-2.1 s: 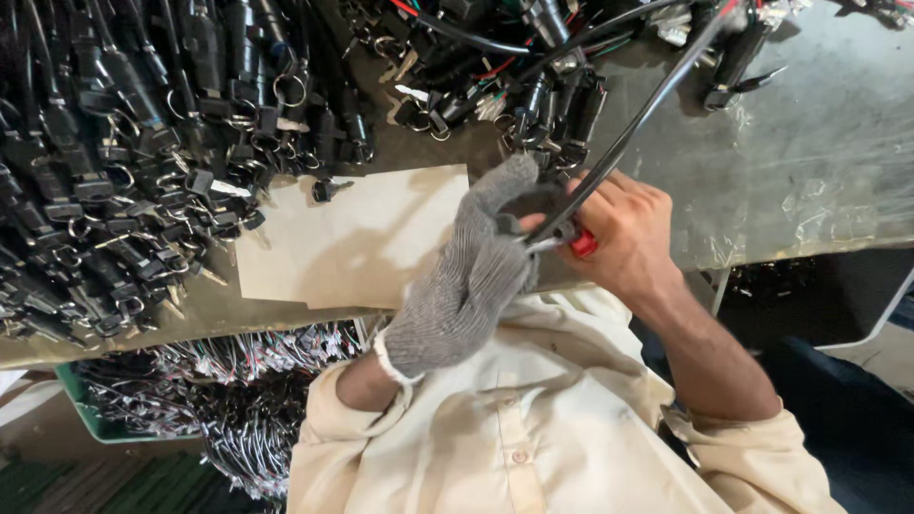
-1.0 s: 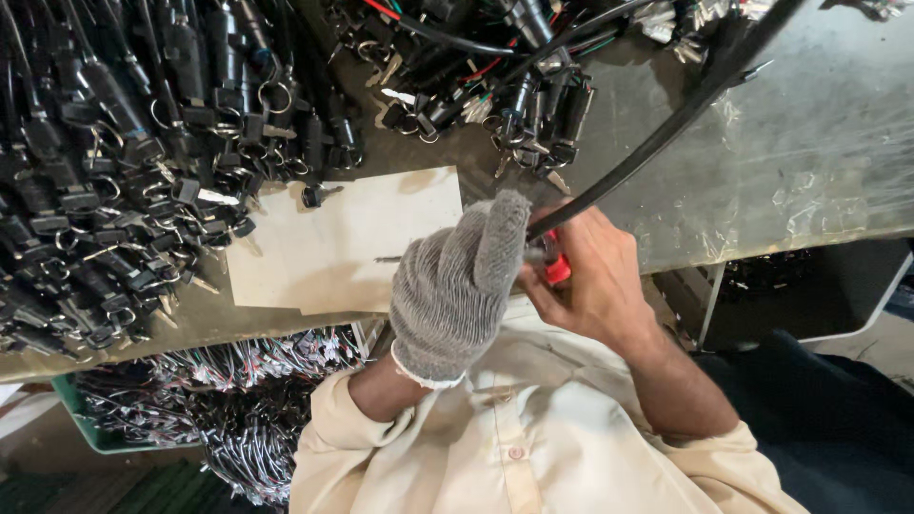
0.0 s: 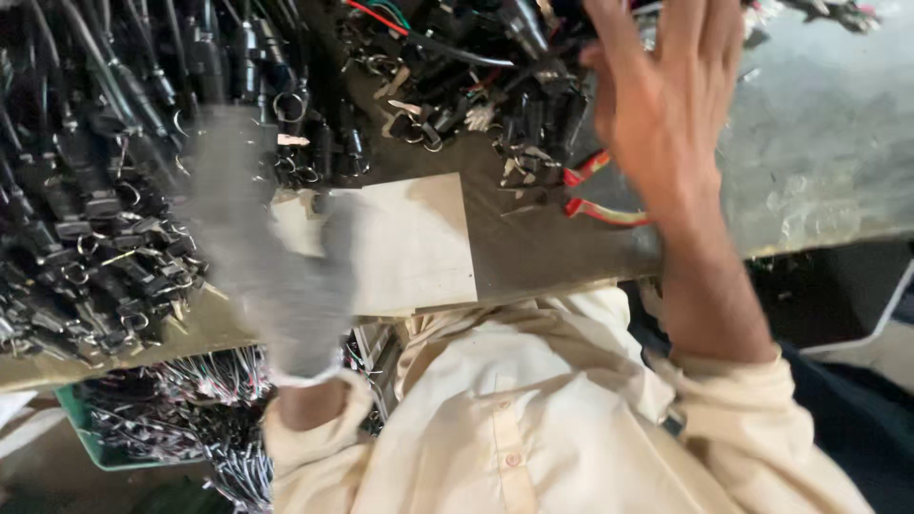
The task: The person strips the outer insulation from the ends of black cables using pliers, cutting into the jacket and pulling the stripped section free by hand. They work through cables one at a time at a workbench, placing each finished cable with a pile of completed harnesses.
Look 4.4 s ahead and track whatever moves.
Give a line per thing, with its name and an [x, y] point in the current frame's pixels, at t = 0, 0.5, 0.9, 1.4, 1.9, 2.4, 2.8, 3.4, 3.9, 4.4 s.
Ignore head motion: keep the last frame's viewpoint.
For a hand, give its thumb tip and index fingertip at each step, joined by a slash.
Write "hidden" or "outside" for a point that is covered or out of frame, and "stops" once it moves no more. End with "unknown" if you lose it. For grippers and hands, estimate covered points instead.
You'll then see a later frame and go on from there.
black ignition switch cable: [696, 161] [670, 269] [579, 283] [453, 261] [668, 392] [491, 196] [431, 259] [393, 298] [413, 209] [418, 219]
left hand: [338, 179]/[211, 125] [616, 300]/[607, 234] [511, 228]/[515, 198] [475, 281]/[494, 255] [634, 403]/[656, 375] [456, 281]/[502, 261] [524, 279]/[527, 238] [518, 270]/[518, 246] [523, 274]/[488, 207] [540, 282]/[555, 229]
right hand: [605, 50]/[603, 1] outside [578, 323]/[525, 321] [500, 306]/[497, 285] outside/[834, 432] [491, 243]/[476, 197] [537, 259]/[545, 201] [540, 244]/[529, 209] [558, 244]/[520, 221] [532, 251]/[493, 238]

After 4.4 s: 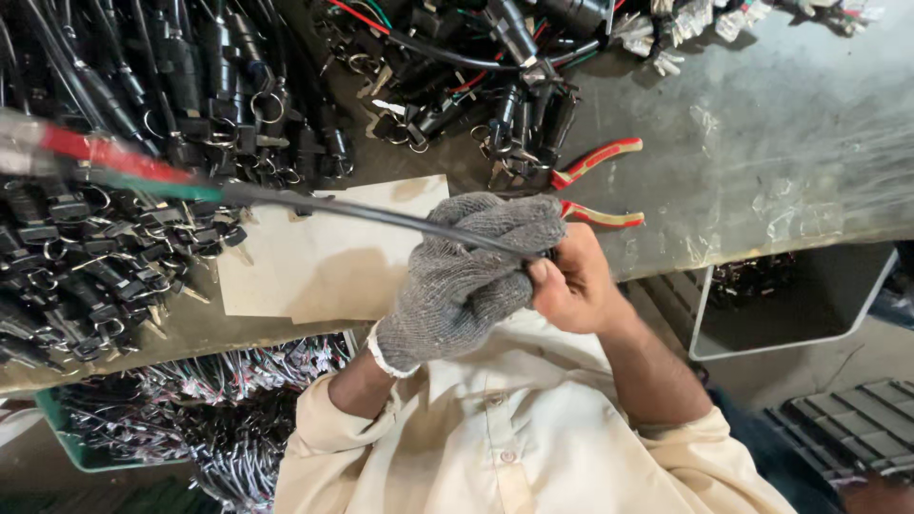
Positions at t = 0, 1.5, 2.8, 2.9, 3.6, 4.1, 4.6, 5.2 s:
red-handled pliers: [576, 191] [576, 191] [547, 233] [548, 231] [557, 254] [534, 250] [545, 244] [556, 237]
black ignition switch cable: [407, 223] [576, 158] [582, 192] [587, 183] [572, 175] [558, 157] [596, 209] [582, 162]
left hand: [535, 289]/[551, 235] [501, 248]/[507, 217] [516, 299]/[518, 221] [517, 300]/[518, 218] [523, 272]/[509, 214] [495, 254]/[490, 197] [526, 309]/[526, 227] [503, 274]/[491, 215]
right hand: [526, 255]/[485, 241] [527, 212]/[527, 203] [503, 233]/[548, 218] [506, 226]/[542, 214] [542, 254]/[566, 239] [522, 270]/[528, 223] [484, 221]/[528, 213] [524, 205]/[564, 206]

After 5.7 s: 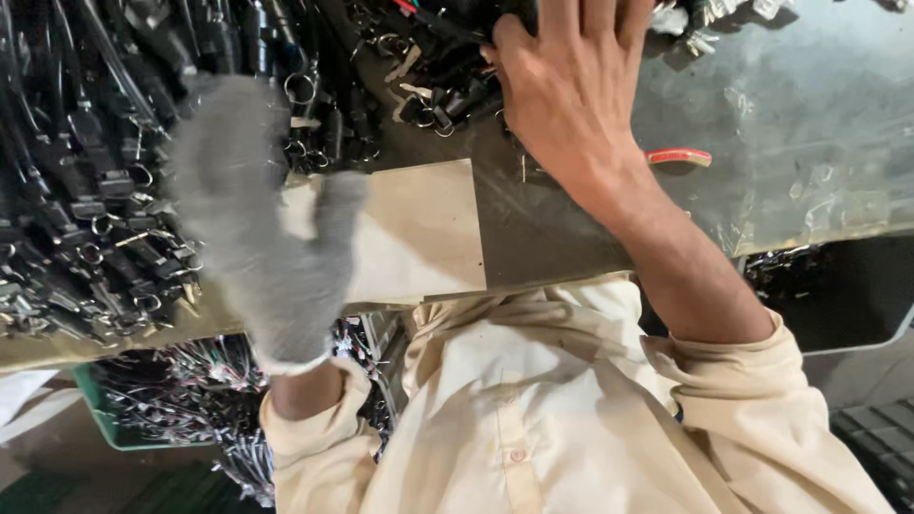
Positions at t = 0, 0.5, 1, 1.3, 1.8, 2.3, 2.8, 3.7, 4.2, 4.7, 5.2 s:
black ignition switch cable: [460, 33] [580, 174] [457, 436] [501, 196] [498, 291] [499, 216] [656, 290] [407, 215] [461, 165] [438, 190] [473, 219]
left hand: [344, 179]/[250, 108] [525, 273]/[520, 248] [546, 255]/[566, 240] [437, 213]/[435, 148] [368, 221]/[378, 174] [540, 293]/[555, 267] [584, 328]/[589, 307] [541, 263]/[522, 231] [545, 259]/[518, 208] [545, 277]/[557, 231] [537, 291]/[542, 276]
right hand: [491, 45]/[513, 25] [567, 173]/[571, 157] [481, 415]/[465, 401] [566, 266]/[546, 243] [517, 299]/[534, 297] [585, 294]/[560, 246] [879, 213]/[800, 226] [549, 252]/[547, 213] [555, 248]/[548, 226] [551, 262]/[527, 249] [536, 301]/[498, 277]

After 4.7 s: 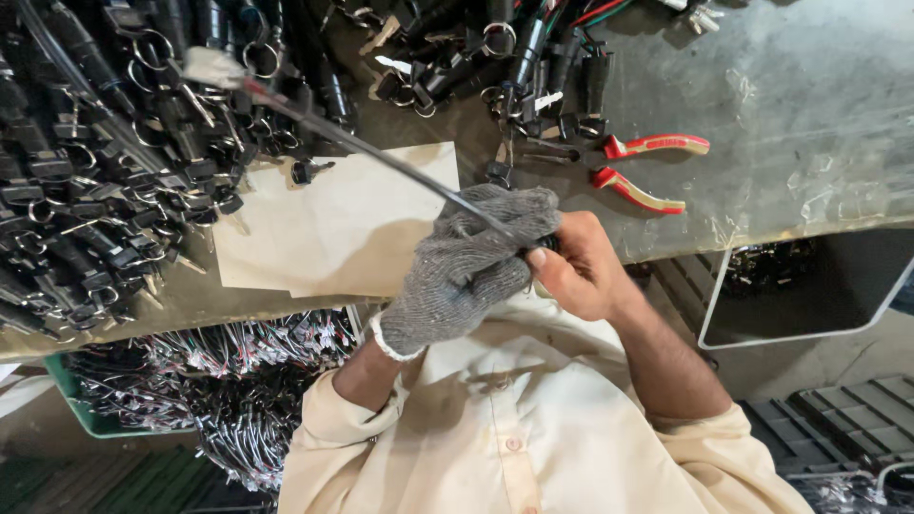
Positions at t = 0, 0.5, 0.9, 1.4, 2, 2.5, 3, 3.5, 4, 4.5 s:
black ignition switch cable: [414, 176] [454, 208] [380, 143] [410, 124] [420, 97] [426, 96] [408, 104] [442, 99] [412, 103] [375, 78]
black-headed keys on a ring: [498, 171] [498, 171] [498, 171] [540, 213] [569, 224] [598, 260] [552, 229] [523, 240] [534, 235] [566, 235]
left hand: [532, 276]/[546, 226] [523, 292]/[528, 275] [457, 233]/[465, 197] [436, 195]/[472, 183] [424, 152]/[468, 130] [442, 155]/[478, 132] [471, 203]/[488, 174] [487, 183]/[501, 161] [482, 173]/[495, 181] [371, 99]/[419, 113]
right hand: [539, 257]/[513, 242] [522, 298]/[481, 271] [496, 253]/[516, 187] [548, 226]/[544, 188] [557, 234]/[583, 193] [568, 260]/[590, 241] [526, 235]/[555, 227] [524, 243]/[510, 236] [519, 231]/[535, 227] [559, 240]/[558, 238]

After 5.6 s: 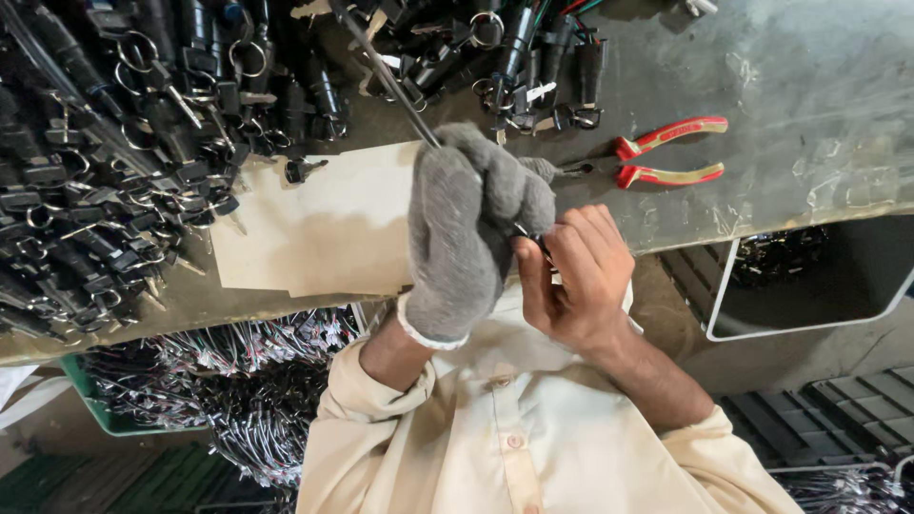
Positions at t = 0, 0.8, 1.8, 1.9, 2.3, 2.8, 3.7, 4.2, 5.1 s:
black ignition switch cable: [400, 97] [433, 87] hidden hidden hidden hidden hidden hidden hidden
black-headed keys on a ring: [538, 243] [538, 270] hidden hidden hidden hidden hidden hidden hidden
black ignition switch cable: hidden hidden hidden hidden [715, 156] [453, 254] [660, 261] [424, 206] [446, 136]
left hand: [450, 166]/[474, 152] [528, 214]/[527, 187] [638, 232]/[654, 171] [637, 187]/[637, 110] [590, 218]/[589, 173] [365, 200]/[441, 158] [573, 277]/[579, 263] [509, 211]/[493, 171] [535, 229]/[530, 181]
right hand: [529, 240]/[538, 239] [548, 256]/[531, 238] unknown

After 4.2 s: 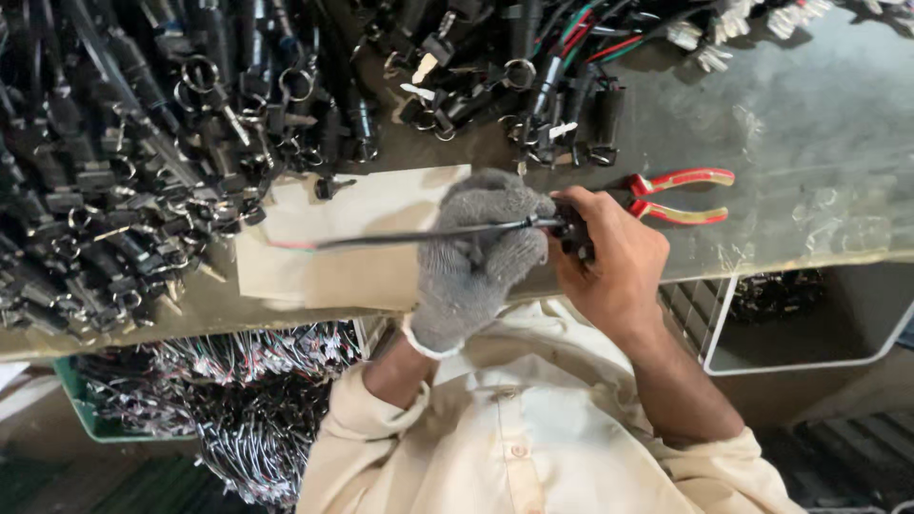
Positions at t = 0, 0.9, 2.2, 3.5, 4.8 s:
red-handled pliers: [650, 197] [650, 197] [640, 197] [592, 262] [580, 236]
black ignition switch cable: [450, 233] [477, 169] [547, 140] [629, 190] [640, 165]
left hand: [534, 244]/[522, 205] [559, 263]/[559, 217] [538, 250]/[546, 222] [554, 280]/[548, 207] [532, 259]/[532, 206]
right hand: [545, 249]/[560, 208] [561, 263]/[549, 237] [601, 230]/[670, 165] [571, 256]/[581, 224] [555, 233]/[586, 198]

